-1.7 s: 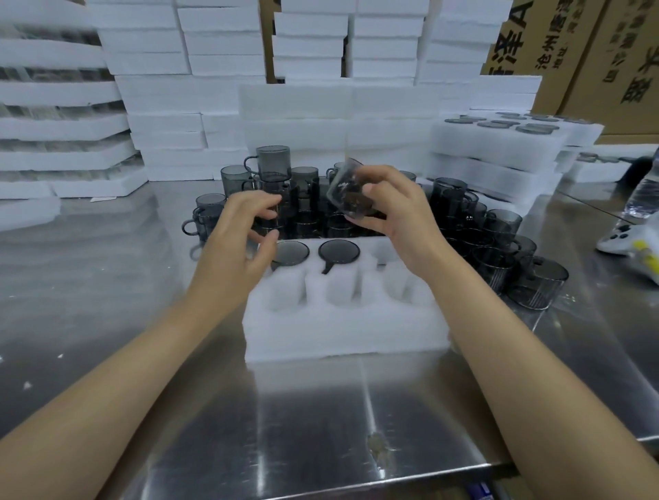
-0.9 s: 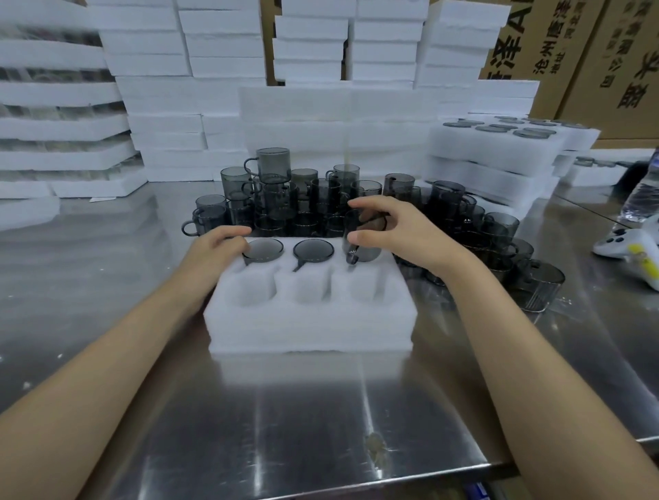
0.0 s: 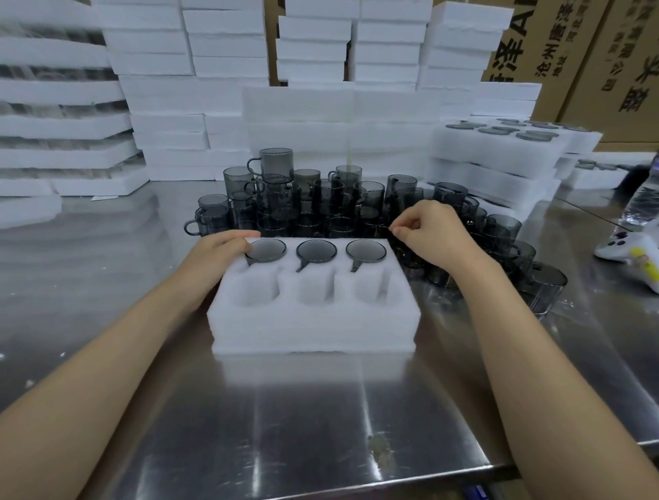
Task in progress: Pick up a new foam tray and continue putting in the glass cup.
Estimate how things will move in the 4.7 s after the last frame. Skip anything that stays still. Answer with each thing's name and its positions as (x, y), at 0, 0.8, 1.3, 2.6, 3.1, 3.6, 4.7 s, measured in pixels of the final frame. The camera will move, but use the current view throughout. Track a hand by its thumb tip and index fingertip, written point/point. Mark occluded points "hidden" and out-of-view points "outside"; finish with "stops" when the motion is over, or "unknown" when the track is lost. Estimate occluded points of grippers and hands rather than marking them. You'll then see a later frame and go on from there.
white foam tray: (314, 294) (302, 307) (347, 288) stops
smoky glass cup: hidden (373, 203) (316, 192) (299, 271) (300, 274) (302, 274) (298, 278)
left hand: (252, 244)/(264, 233) (243, 247)/(266, 236) (275, 233)/(285, 229) (307, 268)/(310, 241) (322, 282)/(310, 252) (313, 297)/(309, 261) (291, 273)/(308, 270)
right hand: (397, 225)/(386, 229) (387, 201)/(388, 202) (340, 204)/(340, 198) (315, 237)/(298, 234) (304, 251)/(299, 245) (310, 253)/(302, 247) (411, 217)/(407, 179)

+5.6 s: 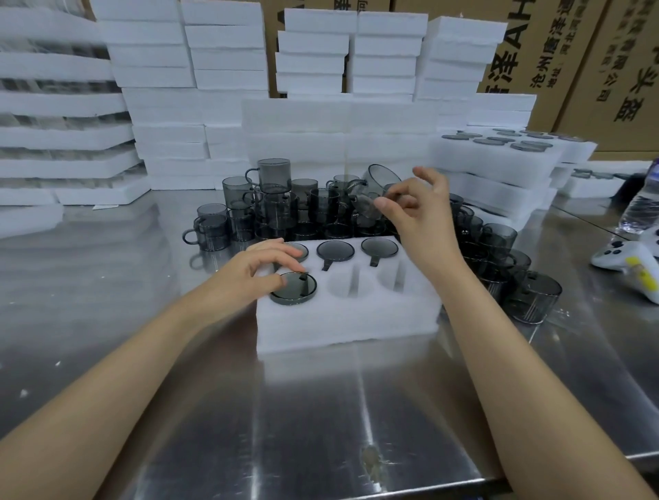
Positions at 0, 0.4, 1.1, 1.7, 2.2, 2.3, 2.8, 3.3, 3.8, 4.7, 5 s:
white foam tray: (345, 292) (345, 292) (345, 292) (345, 292) (345, 292) (345, 292) (345, 292) (345, 292) (345, 292) (326, 301) (327, 301)
smoky glass cup: (293, 288) (293, 287) (294, 288) (293, 288) (293, 288) (292, 288) (292, 288) (293, 288) (291, 288) (271, 289) (271, 289)
smoky glass cup: (375, 192) (373, 203) (375, 222) (341, 273) (333, 279) (334, 278) (332, 283) (337, 291) stops
smoky glass cup: hidden hidden hidden hidden hidden hidden hidden (442, 210) (443, 193) (384, 281) (390, 286)
left hand: (287, 280)/(307, 273) (288, 282)/(306, 275) (287, 281)/(307, 273) (288, 279)/(305, 271) (289, 279)/(305, 272) (291, 279)/(306, 273) (292, 281)/(307, 274) (288, 283)/(308, 274) (282, 282)/(305, 274) (265, 282)/(291, 277) (266, 283)/(292, 278)
right hand: (377, 199)/(385, 197) (374, 195)/(382, 208) (362, 188)/(382, 233) (303, 264)/(368, 271) (301, 287)/(308, 237) (301, 287)/(310, 237) (316, 287)/(307, 255) (441, 215)/(437, 196) (442, 197)/(446, 199) (400, 308)/(356, 261) (405, 313)/(359, 275)

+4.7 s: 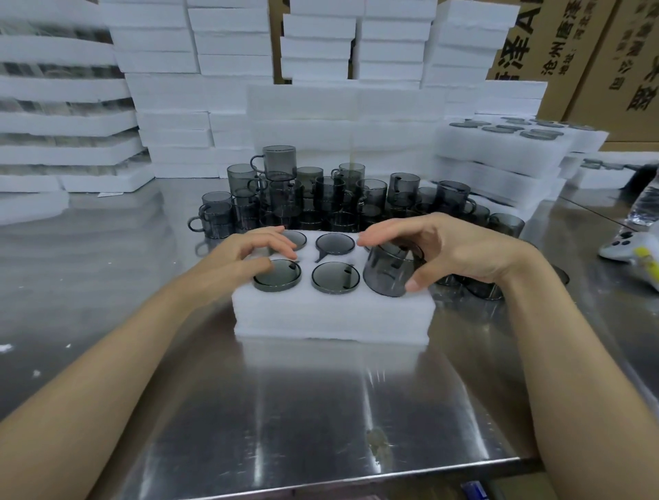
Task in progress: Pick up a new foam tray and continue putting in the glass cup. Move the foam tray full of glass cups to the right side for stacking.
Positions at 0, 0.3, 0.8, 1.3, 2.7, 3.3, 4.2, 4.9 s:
white foam tray: (333, 287) (334, 287) (333, 286) (336, 288) (335, 230) (513, 80) (509, 114) (509, 114)
smoky glass cup: (277, 275) (277, 275) (276, 275) (276, 276) (269, 236) hidden hidden hidden
smoky glass cup: (390, 268) (396, 273) (394, 273) (395, 279) (408, 242) hidden hidden hidden
left hand: (271, 268)/(297, 264) (271, 269)/(298, 265) (272, 269)/(298, 264) (274, 267)/(299, 256) (242, 212)/(250, 164) (285, 232)/(301, 222) (269, 232)/(288, 223) (229, 139)/(236, 132)
right hand: (406, 295)/(362, 248) (411, 300)/(366, 262) (367, 243)/(344, 237) (364, 254)/(366, 220) (403, 216)/(411, 162) (585, 56)/(593, 66) (477, 97)/(446, 74) (325, 250)/(314, 265)

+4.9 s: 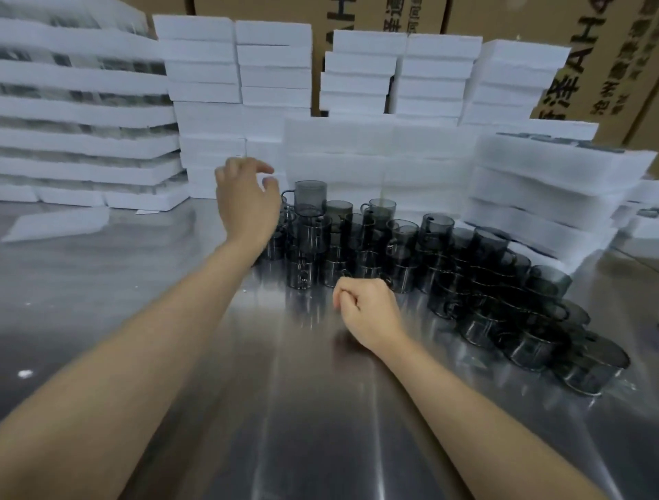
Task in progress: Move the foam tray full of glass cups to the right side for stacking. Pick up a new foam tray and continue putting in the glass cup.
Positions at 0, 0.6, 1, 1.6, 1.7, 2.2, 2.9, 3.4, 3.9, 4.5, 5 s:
white foam tray: (338, 136) (347, 134) (364, 56) (352, 362) (353, 360) (355, 344) (363, 344) stops
smoky glass cup: (404, 235) (404, 235) (404, 235) (404, 235) (404, 235) (405, 237) (313, 259) (313, 269) (305, 281) (310, 283) (308, 293)
left hand: (262, 176)/(270, 169) (325, 138)/(319, 122) (331, 97)/(340, 46) (331, 418)/(357, 360) (341, 286)/(354, 274) (272, 292)/(293, 265) (295, 291)/(297, 262) (286, 276)/(300, 257) (278, 264)/(304, 267) (295, 258)/(313, 272) (297, 290)/(310, 269)
right hand: (349, 295)/(337, 311) (344, 298)/(331, 310) (368, 282)/(348, 289) (464, 255)/(444, 249) (449, 252)/(429, 239) (413, 254)/(408, 217) (318, 274)/(332, 277) (332, 276)/(320, 277) (326, 278)/(319, 283) (331, 281)/(326, 288) (319, 306)/(308, 309)

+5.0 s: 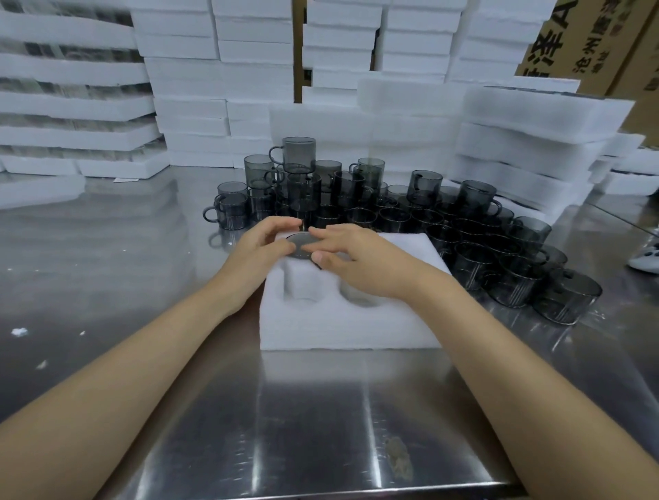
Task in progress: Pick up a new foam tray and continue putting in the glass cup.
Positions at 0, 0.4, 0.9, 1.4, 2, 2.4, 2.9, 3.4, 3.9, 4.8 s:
smoky glass cup: hidden hidden hidden (426, 187) (380, 194) (386, 202) (355, 230) (357, 234) (355, 247) (355, 247)
left hand: (292, 244)/(304, 221) (294, 242)/(308, 226) (294, 242)/(309, 227) (291, 244)/(309, 231) stops
right hand: (315, 256)/(303, 261) (444, 234)/(442, 238) (424, 226)/(428, 242) (456, 155)/(444, 181) (398, 196)/(390, 197) (384, 201)/(386, 210) (372, 241)/(353, 236) (362, 242)/(351, 196) (356, 258)/(342, 236) (445, 264)/(441, 255)

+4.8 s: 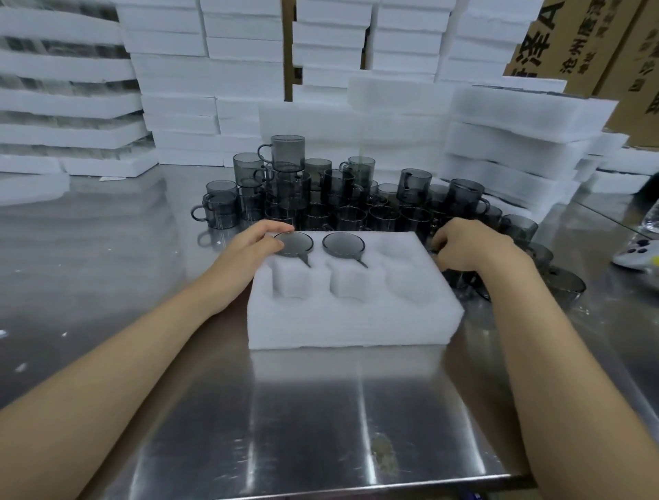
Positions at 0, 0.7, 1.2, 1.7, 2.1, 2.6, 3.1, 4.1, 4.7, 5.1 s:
smoky glass cup: hidden (407, 206) (397, 228) (394, 234) (395, 234) (391, 245) stops
smoky glass cup: (221, 209) (221, 209) (221, 209) (221, 209) (221, 209) (221, 209) (221, 209) (284, 153) (296, 250) (294, 258)
left hand: (282, 244)/(301, 230) (281, 244)/(301, 230) (281, 243)/(300, 231) (281, 242)/(300, 230) (282, 240)/(299, 228) (233, 223)/(239, 205) (207, 207)/(193, 204) (255, 169)/(258, 161) (283, 205)/(292, 201) (284, 226)/(296, 226)
right hand: (434, 262)/(430, 253) (424, 171)/(405, 184) (401, 220)/(380, 206) (392, 238)/(401, 234) (385, 214)/(375, 204) (373, 245)/(370, 240) (376, 244)/(371, 237) (374, 189)/(363, 170) (354, 215)/(337, 207) (311, 269)/(312, 258)

